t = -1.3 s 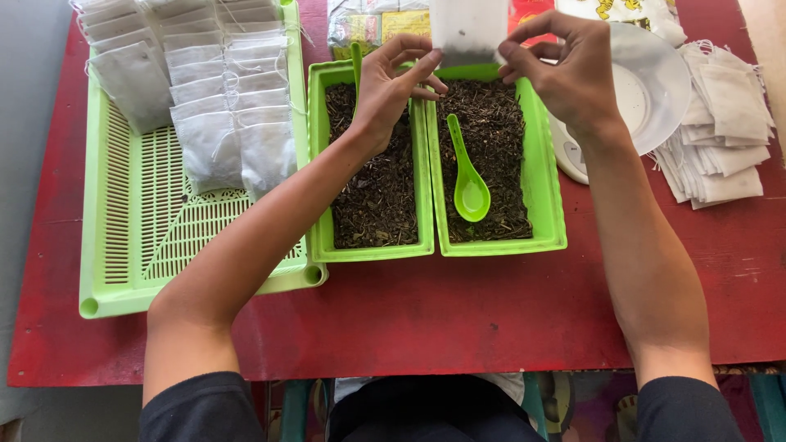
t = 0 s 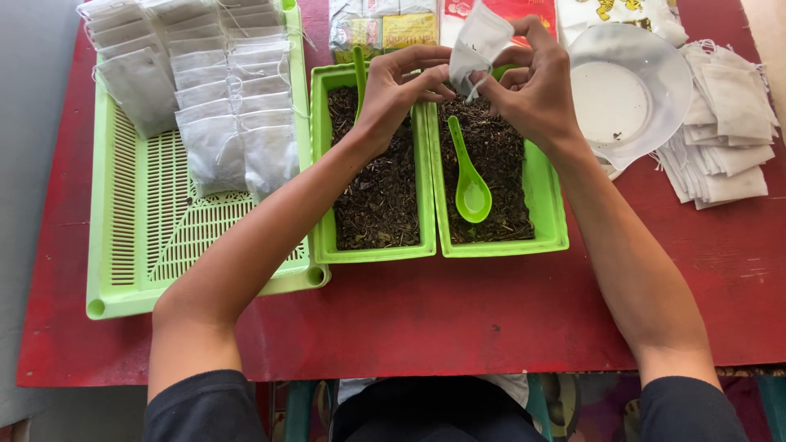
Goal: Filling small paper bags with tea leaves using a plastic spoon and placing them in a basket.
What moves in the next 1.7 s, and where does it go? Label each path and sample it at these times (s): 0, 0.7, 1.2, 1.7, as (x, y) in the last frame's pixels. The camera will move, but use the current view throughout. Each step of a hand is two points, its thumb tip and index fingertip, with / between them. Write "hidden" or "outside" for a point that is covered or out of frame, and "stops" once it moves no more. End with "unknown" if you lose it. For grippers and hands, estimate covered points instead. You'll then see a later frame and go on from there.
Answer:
white paper tea bag: (476, 47) (461, 69) (448, 77) (463, 69)
left hand: (453, 72)/(456, 52) (446, 77)/(444, 46) (441, 95)/(438, 79) (445, 98)/(444, 60)
right hand: (468, 73)/(496, 49) (468, 79)/(481, 76) (440, 120)/(466, 67) (436, 109)/(438, 80)

